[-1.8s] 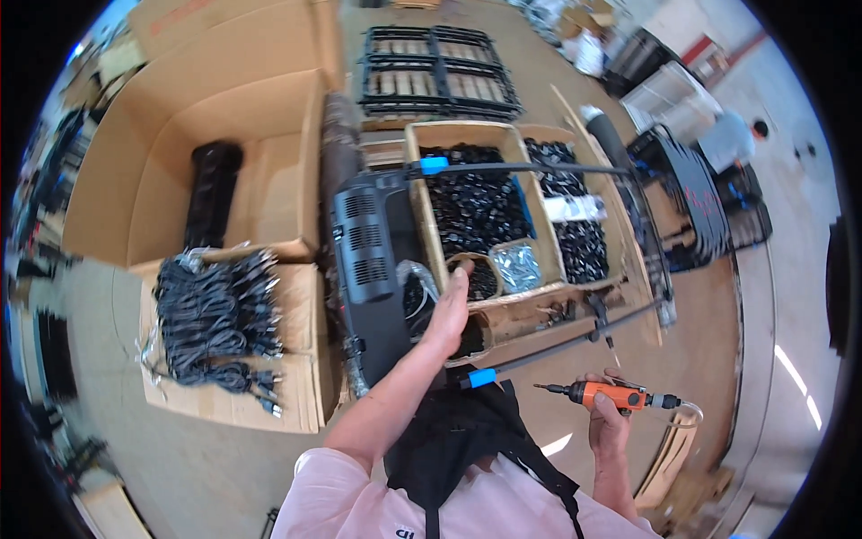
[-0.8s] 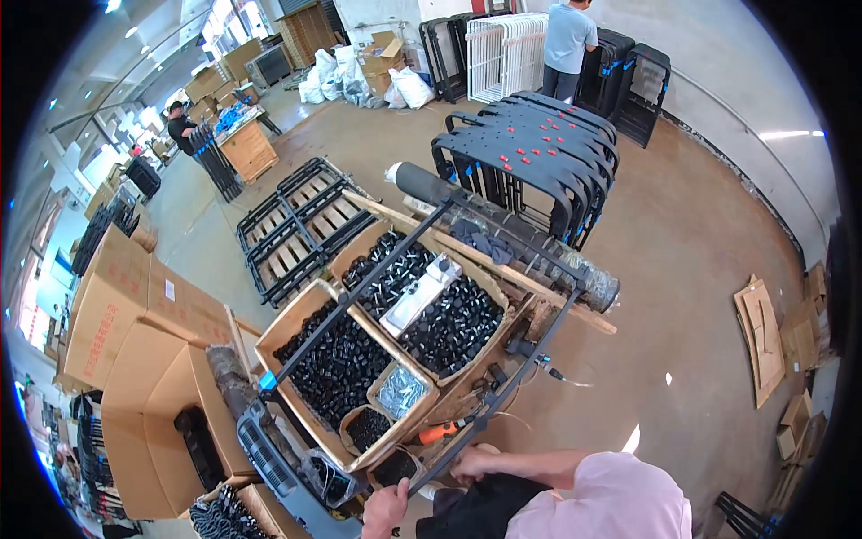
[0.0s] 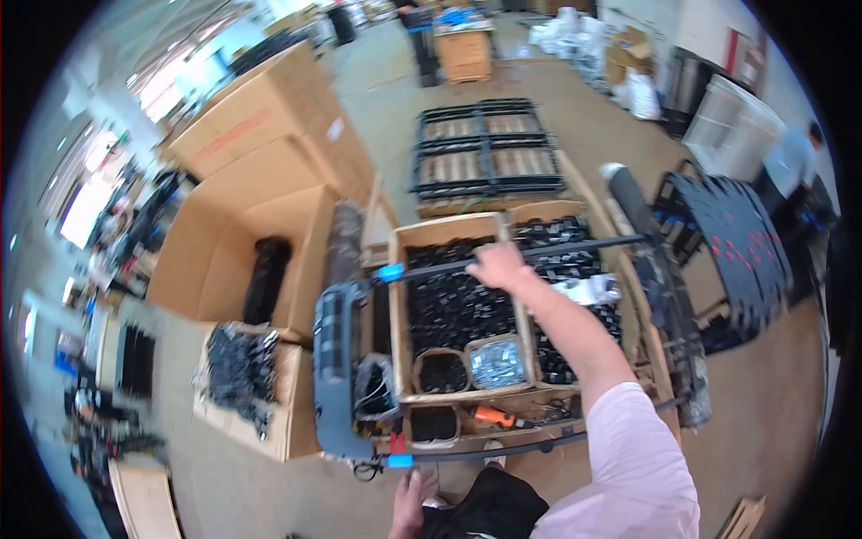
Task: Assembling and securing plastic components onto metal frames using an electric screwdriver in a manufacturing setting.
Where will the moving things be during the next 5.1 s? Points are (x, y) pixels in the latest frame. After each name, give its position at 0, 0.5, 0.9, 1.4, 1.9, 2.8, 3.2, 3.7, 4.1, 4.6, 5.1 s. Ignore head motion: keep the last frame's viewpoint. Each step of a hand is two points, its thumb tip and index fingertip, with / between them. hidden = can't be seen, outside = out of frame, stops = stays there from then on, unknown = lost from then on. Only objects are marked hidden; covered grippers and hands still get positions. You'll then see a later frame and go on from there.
black metal frame with plastic console: (485, 350) (452, 360) (326, 361) (204, 394) (293, 421) (318, 422) (314, 422) (307, 428) (300, 444) stops
left hand: (417, 472)/(425, 467) (399, 464)/(423, 465) (277, 508)/(297, 497) (141, 485)/(146, 470) (190, 439)/(189, 435) (237, 427)/(233, 422) (234, 423)/(229, 415) (236, 421)/(227, 416) (348, 510)/(352, 513) (378, 471)/(376, 473) (549, 492)/(544, 483)
right hand: (476, 268)/(489, 260) (471, 252)/(486, 252) (353, 195)/(386, 187) (140, 470)/(146, 431) (322, 499)/(315, 487) (350, 475)/(363, 467) (343, 474)/(354, 469) (342, 479)/(355, 472) (424, 507)/(434, 505) (475, 519)/(482, 514) outside

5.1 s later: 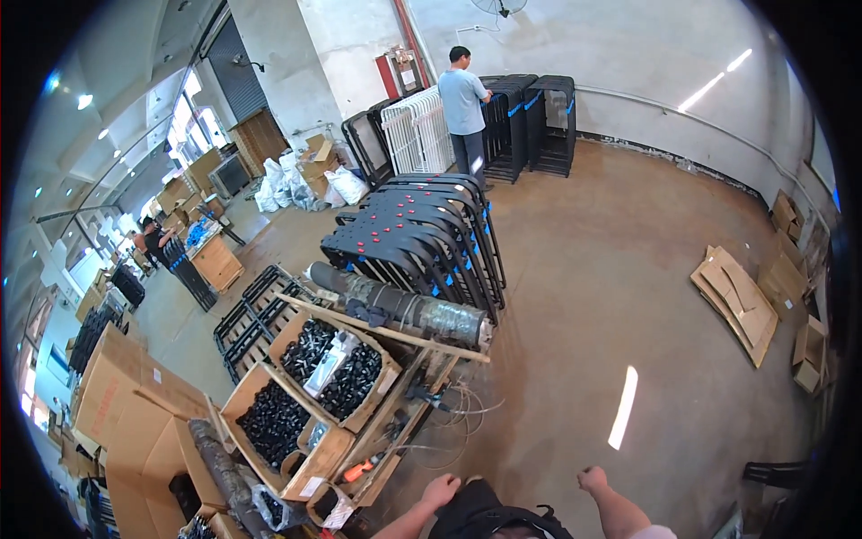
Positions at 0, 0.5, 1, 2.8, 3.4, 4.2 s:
left hand: (458, 480)/(454, 479) (541, 385)/(540, 385) (527, 283)/(525, 285) (467, 191)/(455, 195) (476, 195)/(467, 200) (462, 202)/(446, 205)
right hand: (576, 477)/(579, 478) (593, 457)/(597, 461) (600, 349)/(600, 355) (425, 195)/(425, 204) stops

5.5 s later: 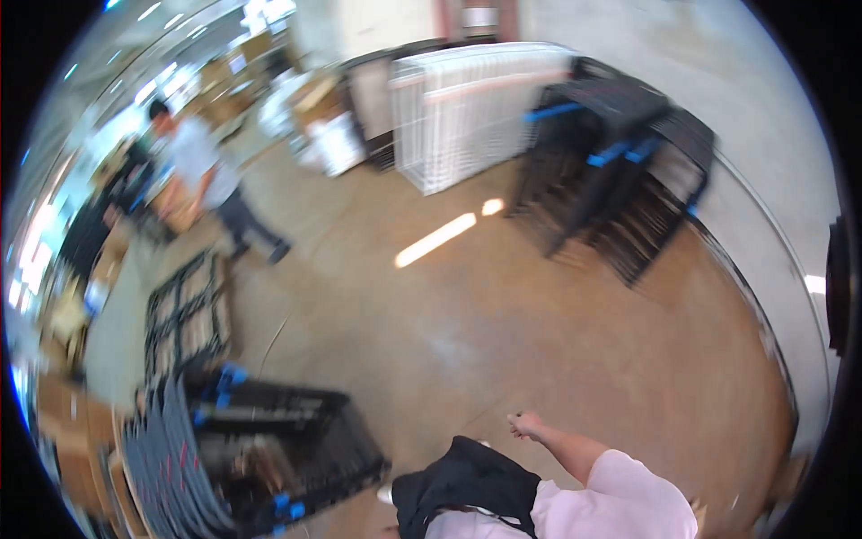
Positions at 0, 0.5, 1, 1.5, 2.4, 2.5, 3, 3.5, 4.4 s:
bunch of black metal frames: (653, 195) (653, 195) (653, 195) (653, 195) (666, 198) (673, 201) (678, 198) (677, 208) (630, 286)
left hand: (408, 519)/(406, 522) (437, 385)/(436, 389) (511, 334)/(503, 339) (553, 280)/(551, 287) (661, 152)/(669, 157) (666, 149)/(675, 153) (669, 140)/(678, 140) (673, 146)/(682, 146) (669, 322)/(660, 284)
right hand: (515, 414)/(518, 426) (558, 438)/(553, 445) (603, 388)/(597, 393) (639, 327)/(632, 333) (707, 203)/(703, 199) (712, 205)/(708, 198) (722, 191)/(720, 182) (731, 206)/(730, 195) (717, 212)/(708, 203)

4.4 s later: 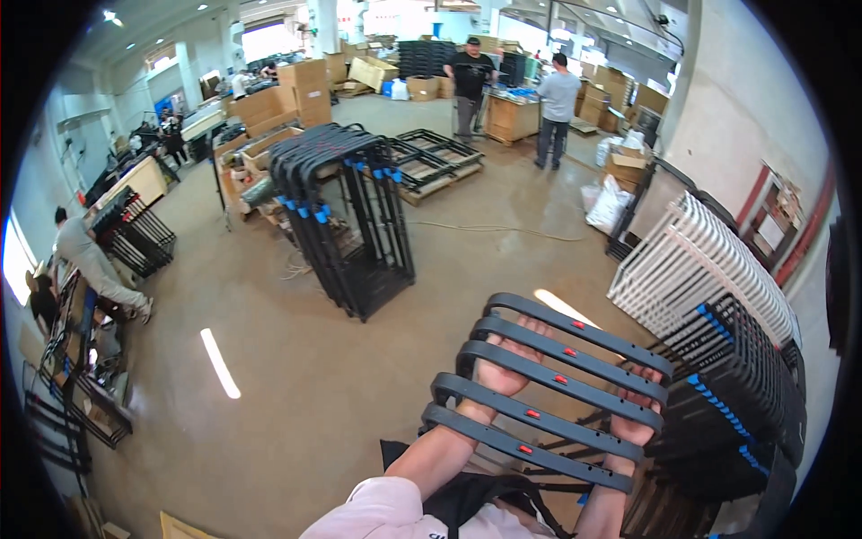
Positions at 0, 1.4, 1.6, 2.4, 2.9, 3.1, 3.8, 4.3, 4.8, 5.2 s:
bunch of black metal frames: (552, 384) (269, 258) (273, 248) (295, 220) (299, 227) (292, 224) (304, 225) (281, 203) stops
left hand: (499, 326)/(528, 313) (224, 210)/(236, 201) (234, 200)/(246, 194) (265, 174)/(275, 171) (278, 182)/(279, 183) (275, 180)/(278, 180) (283, 185)/(288, 189) (245, 184)/(257, 184) stops
right hand: (656, 400)/(653, 373) (297, 231)/(293, 219) (287, 221)/(284, 212) (309, 200)/(307, 194) (309, 202)/(307, 202) (305, 194)/(300, 197) (303, 217)/(298, 222) (261, 205)/(276, 201) (264, 200)/(269, 196) (265, 201)/(269, 197)

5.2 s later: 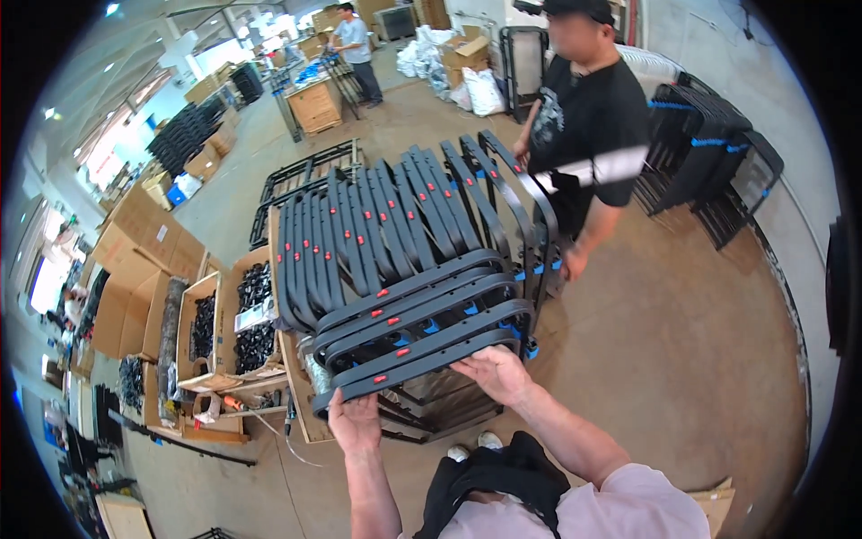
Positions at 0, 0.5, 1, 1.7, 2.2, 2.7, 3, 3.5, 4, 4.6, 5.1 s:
bunch of black metal frames: (420, 337) (421, 337) (419, 335) (433, 350) stops
black metal frame with blue clips: (532, 216) (532, 216) (532, 216) (532, 216) (532, 216) (519, 198) (511, 185) (509, 181) (505, 188) (517, 204) (530, 213)
left hand: (335, 392)/(346, 376) (345, 373)/(356, 353) (350, 386)/(366, 375) (545, 408)/(534, 407) (567, 379)/(557, 381) (504, 298)/(508, 296) (504, 298)/(505, 291) (512, 300)/(514, 291) (510, 313)/(510, 303) (546, 314)/(541, 308) (564, 275)/(552, 293)
right hand: (477, 352)/(461, 344) (484, 327)/(467, 321) (475, 344)/(461, 338) (581, 383)/(573, 380) (659, 389)/(655, 393) (629, 295)/(625, 297) (565, 212)/(562, 217) (464, 156)/(461, 167) (451, 186)/(457, 189) (481, 188)/(481, 195) (499, 199)/(492, 200)

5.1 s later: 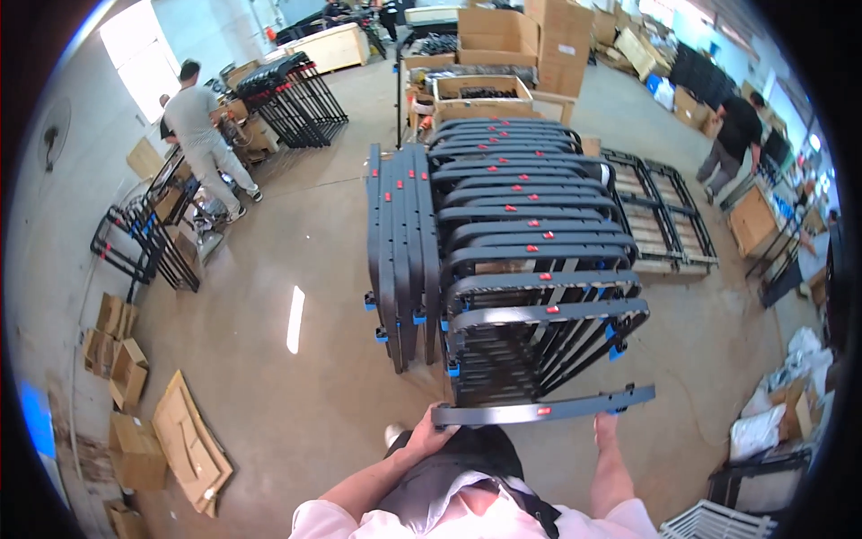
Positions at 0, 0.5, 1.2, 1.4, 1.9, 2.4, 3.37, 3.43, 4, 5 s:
black metal frame with blue clips: (539, 411) (403, 387) (190, 249) (187, 195) (220, 125) (263, 92) (419, 60) (428, 68) (449, 104) (437, 103)
left hand: (452, 428)/(440, 408) (320, 397)/(320, 390) (219, 328)/(220, 339) (209, 292)/(211, 303) (201, 210)/(202, 222) (237, 129)/(238, 138) (390, 83)/(386, 87) (402, 87)/(398, 90) (420, 123)/(416, 126) (421, 118)/(421, 130)
right hand: (594, 404)/(596, 396) (529, 421)/(535, 416) (298, 275)/(303, 274) (275, 231)/(285, 215) (314, 200)/(324, 198) (288, 88)/(298, 72) (416, 121)/(422, 132) (422, 124)/(433, 135) (434, 174)/(436, 186) (415, 161)/(424, 163)

